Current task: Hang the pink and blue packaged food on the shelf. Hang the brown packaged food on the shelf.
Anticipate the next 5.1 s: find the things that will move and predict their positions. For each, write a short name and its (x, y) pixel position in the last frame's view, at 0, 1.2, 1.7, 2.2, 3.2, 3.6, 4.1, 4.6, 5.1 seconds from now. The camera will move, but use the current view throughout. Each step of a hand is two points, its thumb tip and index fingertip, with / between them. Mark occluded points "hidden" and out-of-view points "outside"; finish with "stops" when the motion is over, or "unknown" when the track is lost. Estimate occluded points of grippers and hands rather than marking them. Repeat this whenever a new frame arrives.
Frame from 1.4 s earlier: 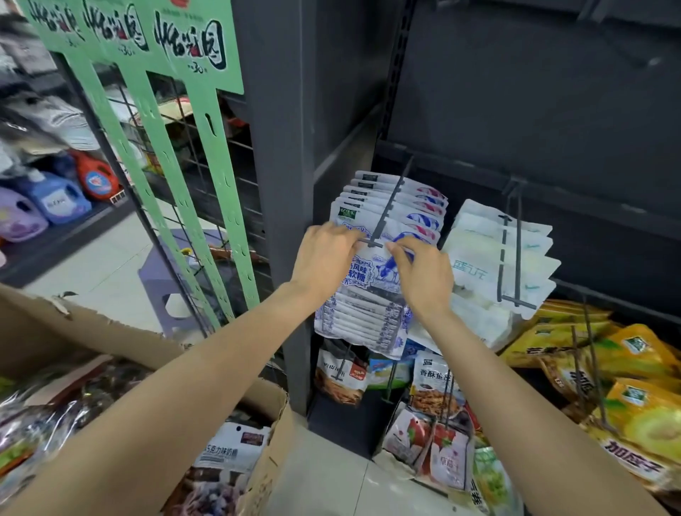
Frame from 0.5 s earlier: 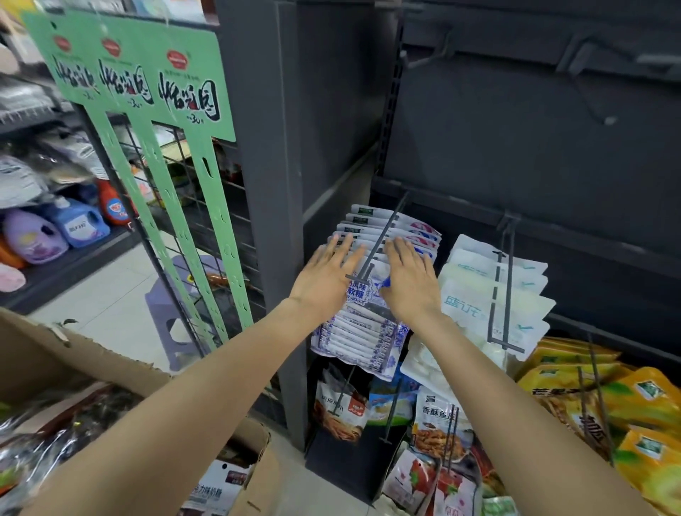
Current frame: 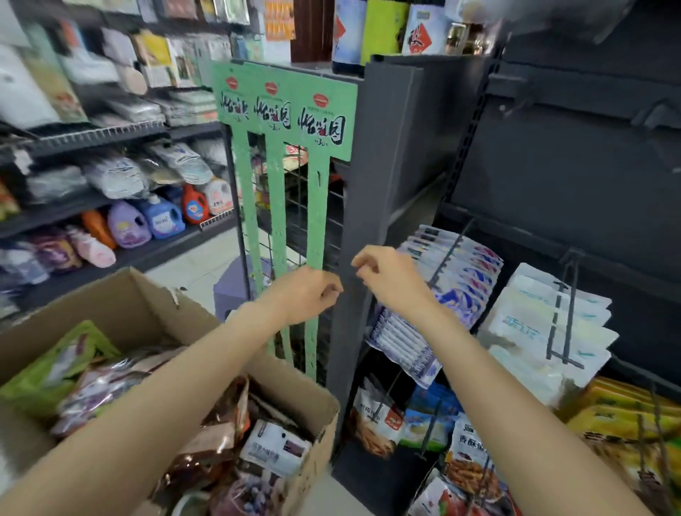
brown lollipop bag: hidden (122, 408) (68, 333) (530, 389) outside outside outside outside outside
left hand: (334, 288)/(341, 288) (148, 396)/(154, 384) (153, 270)/(163, 274) (569, 224)/(577, 226) outside outside outside outside outside
right hand: (363, 267)/(350, 266) (174, 371)/(180, 377) (193, 282)/(193, 287) (576, 247)/(559, 257) outside outside outside outside outside

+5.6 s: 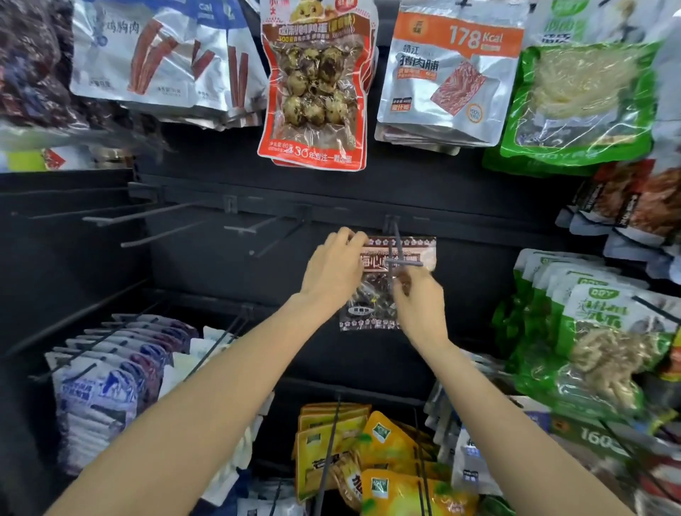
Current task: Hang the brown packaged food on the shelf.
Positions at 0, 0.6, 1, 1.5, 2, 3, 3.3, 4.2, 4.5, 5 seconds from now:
brown lollipop bag: (385, 285) (345, 290) (345, 290) (345, 290) (345, 290) (345, 290) (345, 290) hidden hidden hidden
brown lollipop bag: outside outside outside outside outside (270, 389) (369, 373) (382, 332) (386, 295) (384, 292)
left hand: (356, 256)/(366, 237) (30, 437)/(35, 445) outside outside outside (259, 317)/(253, 319) (379, 306)/(379, 307) (379, 270)/(384, 264) (354, 273)/(380, 237) (360, 274)/(376, 231)
right hand: (396, 281)/(389, 276) (68, 442)/(52, 449) outside outside outside (264, 308)/(277, 327) (384, 302)/(385, 323) (399, 266)/(401, 280) (423, 267)/(410, 247) (410, 278)/(413, 231)

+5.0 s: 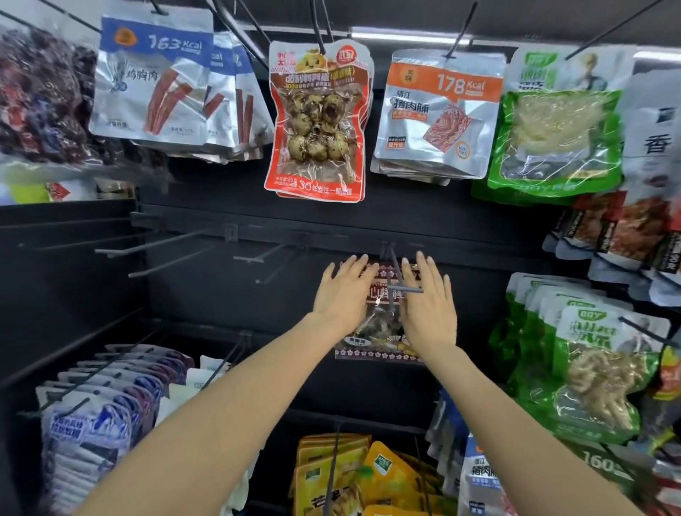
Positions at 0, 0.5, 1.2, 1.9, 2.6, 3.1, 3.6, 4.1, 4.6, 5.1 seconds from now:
brown lollipop bag: (383, 314) (404, 292) (404, 292) (404, 292) (404, 292) (404, 292) (404, 292) (404, 292) (404, 292) hidden
brown lollipop bag: outside outside outside outside outside outside (218, 420) (363, 383) (369, 388) (380, 331)
left hand: (360, 296)/(375, 254) (264, 339)/(266, 336) outside outside outside outside (275, 313)/(280, 313) (390, 294)/(393, 294) (392, 290)/(392, 292) (354, 304)/(371, 260)
right hand: (409, 300)/(411, 254) (289, 343)/(279, 340) outside outside outside outside (287, 331)/(286, 337) (401, 306)/(398, 308) (405, 304)/(403, 306) (414, 282)/(410, 273)

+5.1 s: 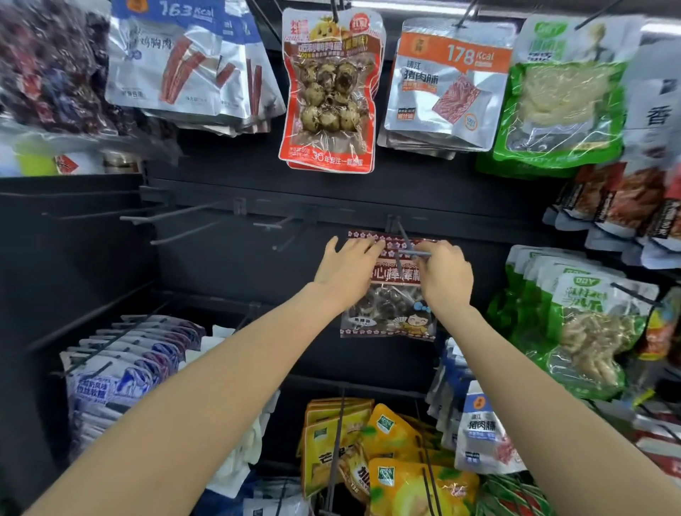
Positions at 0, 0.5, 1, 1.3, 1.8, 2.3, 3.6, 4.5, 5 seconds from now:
brown lollipop bag: (390, 295) (386, 295) (377, 300) (377, 300) (377, 300) (377, 300) (377, 300) (377, 300) hidden
brown lollipop bag: hidden hidden hidden hidden outside outside (244, 350) (390, 321) (394, 306)
left hand: (364, 273)/(380, 231) (363, 264)/(378, 226) (213, 334)/(218, 329) outside outside outside (187, 283)/(197, 283) (388, 260)/(390, 264) (366, 252)/(383, 244)
right hand: (421, 252)/(417, 244) (413, 286)/(420, 265) (248, 339)/(244, 338) outside outside outside (210, 295)/(203, 296) (406, 269)/(402, 265) (410, 251)/(413, 249)

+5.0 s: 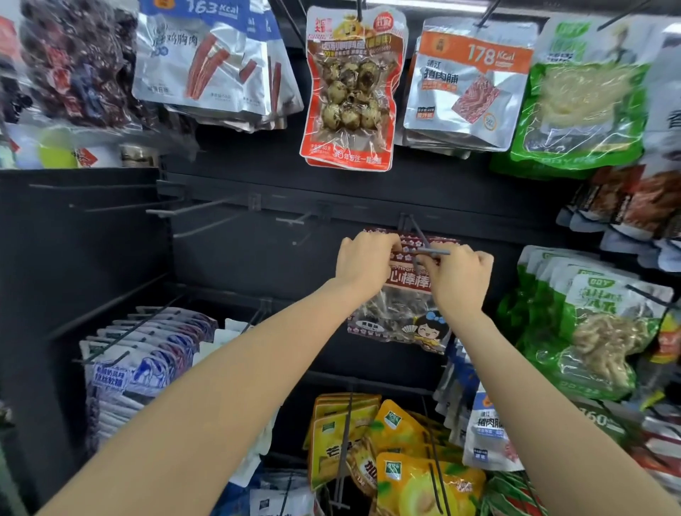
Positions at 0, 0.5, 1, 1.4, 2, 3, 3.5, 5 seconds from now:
brown lollipop bag: (404, 303) (405, 297) (404, 280) (404, 280) (404, 280) (404, 280) (404, 280) hidden
brown lollipop bag: hidden hidden hidden hidden outside outside (275, 360) (409, 307)
left hand: (382, 249)/(399, 241) (371, 259)/(378, 238) (66, 387)/(80, 380) outside outside outside (318, 280)/(326, 280) (381, 271)/(395, 247)
right hand: (426, 249)/(429, 247) (409, 290)/(417, 274) (115, 377)/(101, 378) outside outside outside (333, 280)/(331, 292) (429, 277)/(438, 263)

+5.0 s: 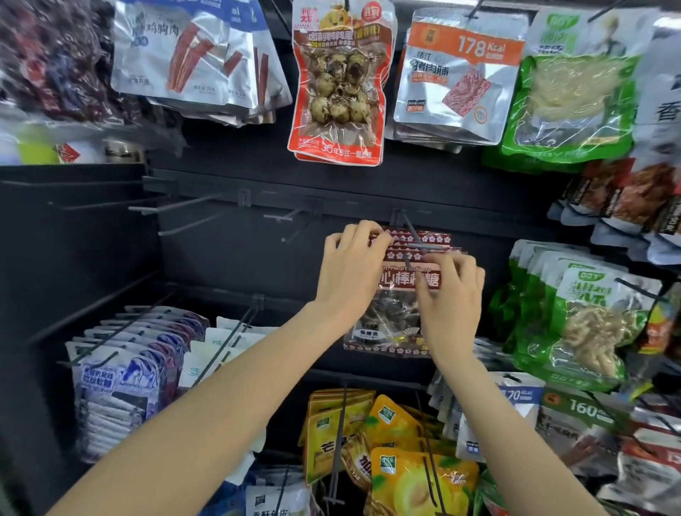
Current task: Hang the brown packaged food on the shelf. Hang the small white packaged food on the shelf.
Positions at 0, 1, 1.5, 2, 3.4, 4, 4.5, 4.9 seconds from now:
small white and pink candy pouch: outside outside outside outside (183, 301) (284, 294) (287, 295) (302, 266)
left hand: (372, 268)/(385, 243) outside outside outside (174, 252)/(166, 249) (268, 232)/(267, 236) (268, 235)/(268, 237) (278, 249)/(291, 216)
right hand: (420, 273)/(429, 259) outside outside outside (189, 247)/(195, 250) (293, 235)/(292, 238) (300, 236)/(296, 239) (320, 238)/(314, 224)

